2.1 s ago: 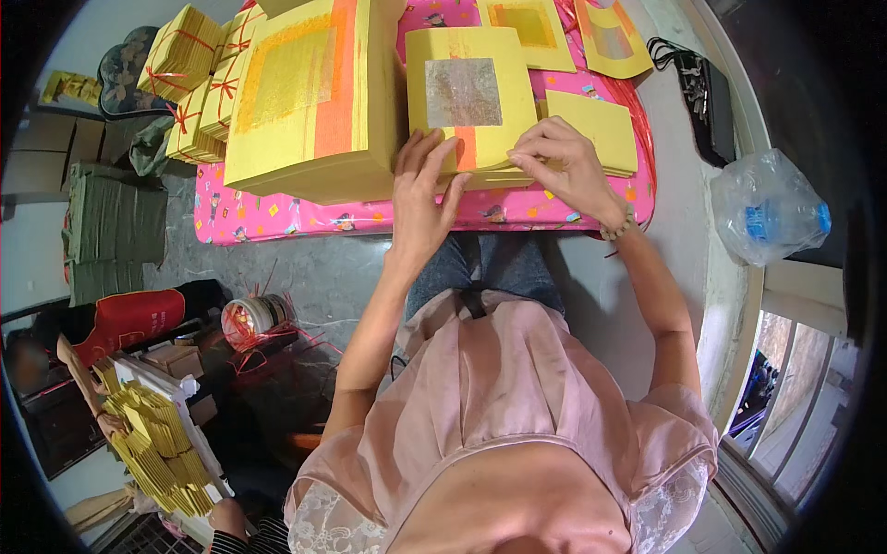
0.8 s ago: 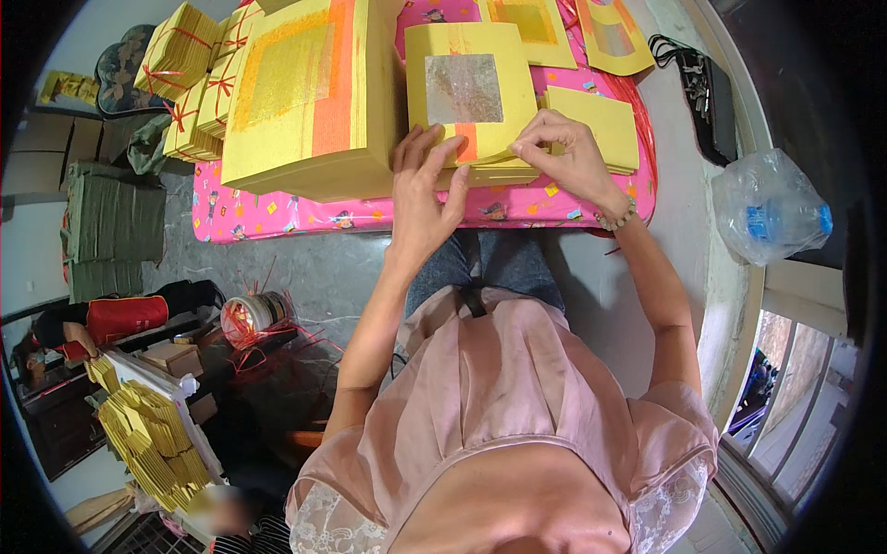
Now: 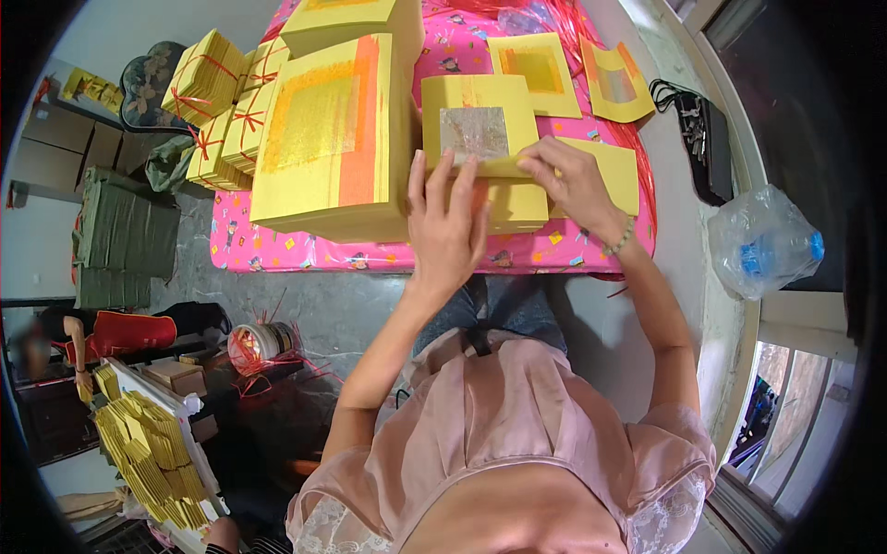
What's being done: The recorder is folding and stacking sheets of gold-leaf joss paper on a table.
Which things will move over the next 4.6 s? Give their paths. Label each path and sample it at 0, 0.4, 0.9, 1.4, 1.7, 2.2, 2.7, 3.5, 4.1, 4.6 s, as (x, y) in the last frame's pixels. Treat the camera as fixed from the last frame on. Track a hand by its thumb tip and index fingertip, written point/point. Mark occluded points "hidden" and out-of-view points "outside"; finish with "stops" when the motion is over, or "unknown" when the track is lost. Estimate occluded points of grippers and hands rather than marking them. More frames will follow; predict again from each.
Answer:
yellow joss paper sheets with silver foil: (480, 132) (480, 101) (479, 102) (479, 105) (478, 106) (478, 106) (476, 102) (479, 103) (482, 99) (532, 130)
left hand: (480, 202)/(475, 166) (507, 168)/(496, 115) (507, 151)/(491, 107) (505, 152)/(492, 112) (505, 151)/(491, 115) (507, 153)/(494, 116) (505, 153)/(495, 121) (489, 158)/(470, 115) (479, 136)/(445, 116) (496, 162)/(478, 142)
right hand: (522, 168)/(526, 162) (503, 72)/(509, 72) (479, 64)/(486, 69) (468, 79)/(470, 78) (468, 78)/(470, 79) (468, 81)/(468, 79) (502, 114)/(492, 93) (509, 159)/(497, 116) (517, 127)/(516, 111) (579, 158)/(600, 123)

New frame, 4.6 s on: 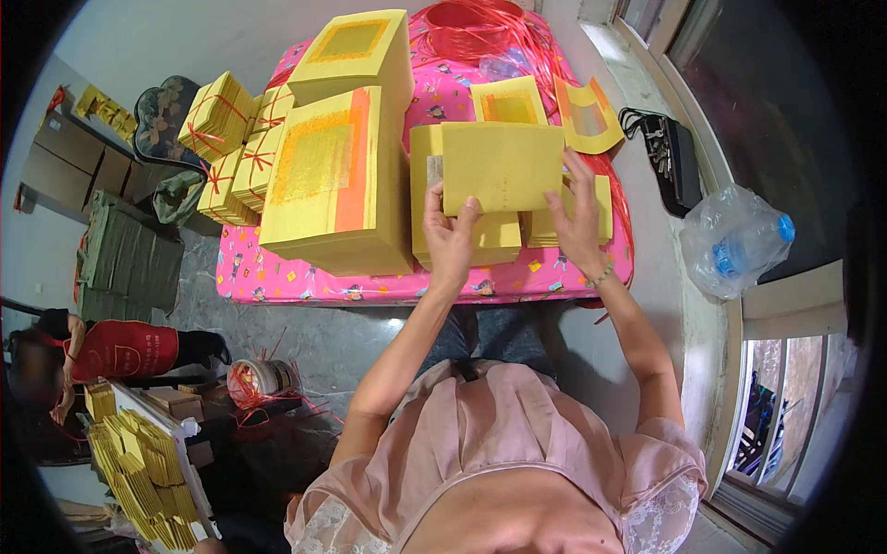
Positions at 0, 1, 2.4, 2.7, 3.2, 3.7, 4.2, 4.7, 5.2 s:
yellow joss paper sheets with silver foil: (502, 166) (564, 205) (559, 209) (558, 208) (563, 198) stops
yellow joss paper sheets with silver foil: (441, 187) (441, 187) (441, 187) (441, 187) (441, 187) (458, 188) (458, 187) (458, 185) (452, 164)
left hand: (473, 198)/(457, 180) (568, 280)/(564, 237) (564, 272)/(559, 231) (561, 272)/(562, 225) (480, 260)/(482, 232) (451, 251)/(448, 227) (451, 246)/(451, 228) (449, 238)/(452, 230) (469, 247)/(475, 208)
right hand: (548, 188)/(565, 154) (597, 209)/(604, 199) (574, 225)/(582, 196) (578, 216)/(587, 190) (511, 248)/(509, 219) (503, 236)/(507, 230) (502, 229)/(508, 230) (501, 234)/(506, 226) (501, 181)/(506, 176)

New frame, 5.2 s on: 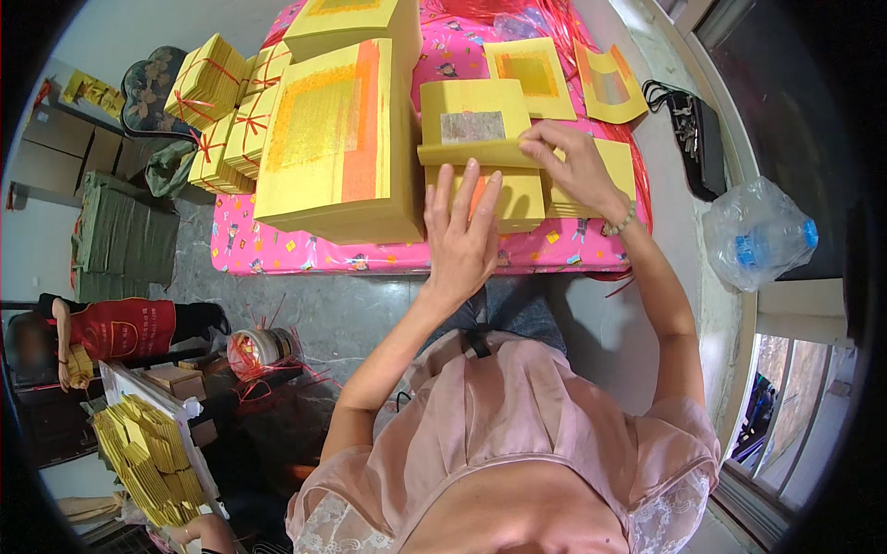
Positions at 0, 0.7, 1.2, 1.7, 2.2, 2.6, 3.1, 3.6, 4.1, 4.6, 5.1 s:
left hand: (487, 218)/(497, 176) (495, 158)/(483, 114) (494, 159)/(481, 116) (495, 160)/(482, 118) (495, 161)/(487, 120) (499, 161)/(490, 123) (494, 161)/(488, 125) (490, 166)/(488, 126) (484, 166)/(465, 124) (477, 151)/(458, 116) (457, 129)/(446, 127)
right hand: (524, 148)/(529, 142) (494, 80)/(500, 80) (462, 89)/(464, 87) (462, 90)/(466, 90) (462, 89)/(462, 86) (464, 90)/(465, 88) (496, 151)/(498, 116) (496, 172)/(498, 124) (498, 172)/(492, 126) (500, 144)/(493, 119) (512, 147)/(507, 131)

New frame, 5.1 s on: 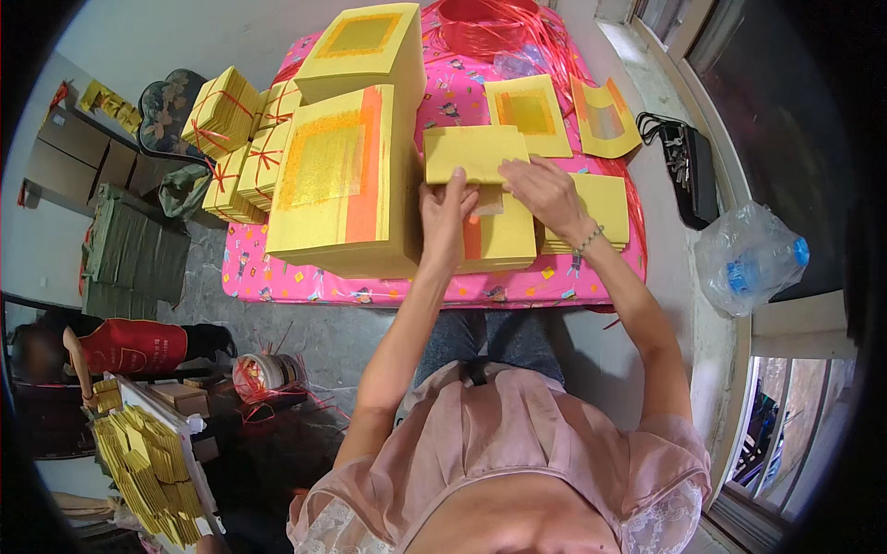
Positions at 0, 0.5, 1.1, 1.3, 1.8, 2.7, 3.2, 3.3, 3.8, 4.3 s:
yellow joss paper sheets with silver foil: (477, 155) (523, 177) (589, 183) (584, 200) (578, 208) (576, 214) (571, 218) (575, 219) (582, 216) (582, 204)
left hand: (457, 171)/(447, 167) (489, 209)/(476, 185) (584, 289)/(573, 243) (576, 296)/(579, 246) (565, 292)/(569, 245) (572, 282)/(573, 234) (579, 286)/(576, 243) (582, 288)/(578, 244) (582, 301)/(595, 255) (470, 273)/(469, 242)
right hand: (509, 187)/(504, 171) (570, 201)/(595, 165) (622, 202)/(617, 195) (614, 210)/(613, 208) (608, 217)/(613, 213) (596, 212)/(615, 187) (585, 225)/(595, 194) (588, 226)/(597, 195) (597, 217)/(604, 190) (508, 267)/(504, 236)

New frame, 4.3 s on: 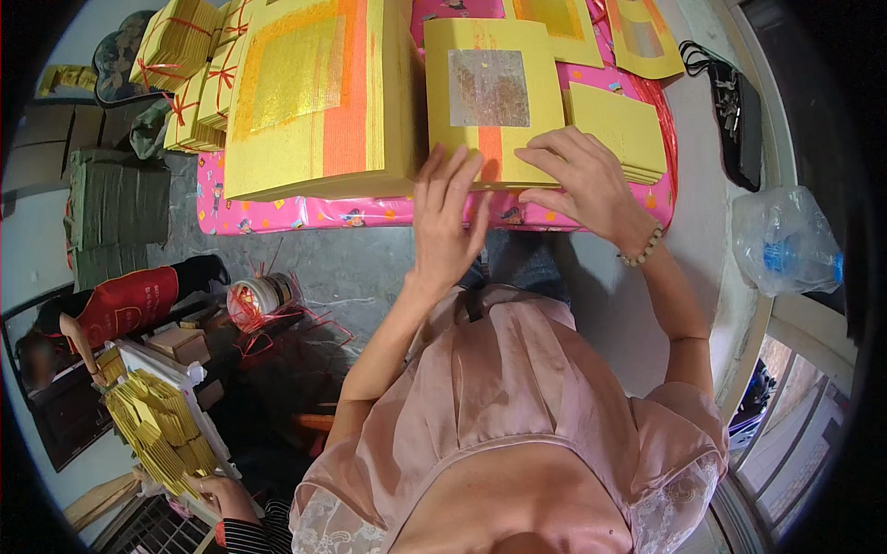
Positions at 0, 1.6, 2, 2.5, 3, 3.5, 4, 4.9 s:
yellow joss paper sheets with silver foil: (493, 97) (504, 86) (491, 89) (488, 87) (490, 64) (489, 51) stops
left hand: (483, 195)/(484, 159) (502, 176)/(497, 158) (482, 176)/(482, 158) (479, 171)/(473, 151) (522, 178)/(515, 120) (527, 108)/(506, 50) (527, 110)/(501, 55) (526, 110)/(501, 60)
right hand: (530, 191)/(527, 153) (552, 150)/(558, 153) (535, 154)/(538, 158) (528, 151)/(534, 157) (537, 86)/(542, 96) (506, 16)/(515, 20) (478, 24)/(473, 25) (479, 30)/(476, 25)

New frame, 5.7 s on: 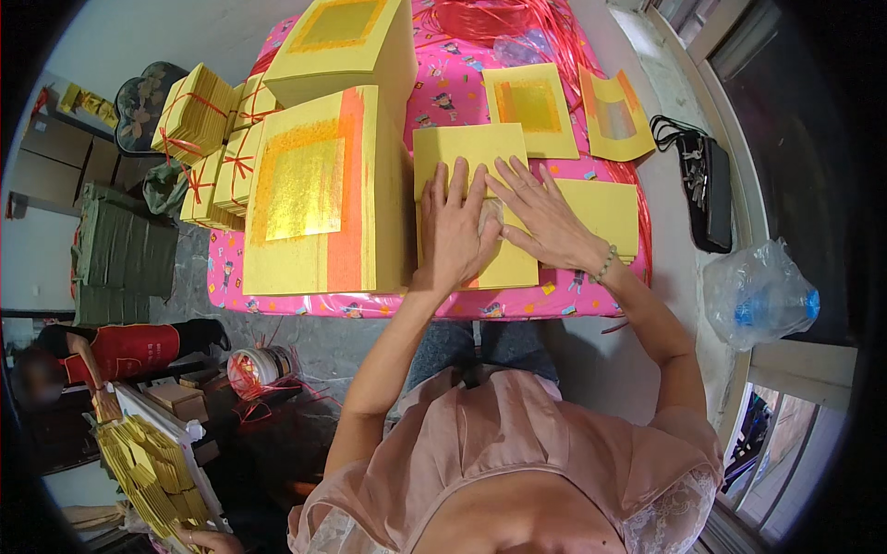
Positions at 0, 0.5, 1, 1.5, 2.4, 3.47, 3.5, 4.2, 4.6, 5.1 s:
yellow joss paper sheets with silver foil: (470, 159) (471, 160) (471, 160) (497, 169) (584, 221) (594, 213) (593, 212) (608, 204) stops
left hand: (492, 217)/(478, 168) (482, 220)/(462, 171) (471, 209)/(465, 175) (476, 177)/(468, 166) (567, 240)/(551, 223) (600, 268)/(603, 234) (600, 266)/(602, 233) (618, 255)/(621, 228) stops
right hand: (502, 228)/(490, 177) (502, 231)/(488, 183) (500, 195)/(494, 174) (536, 211)/(531, 188) (617, 229)/(630, 213) (622, 219)/(638, 196) (619, 220)/(634, 195) stops

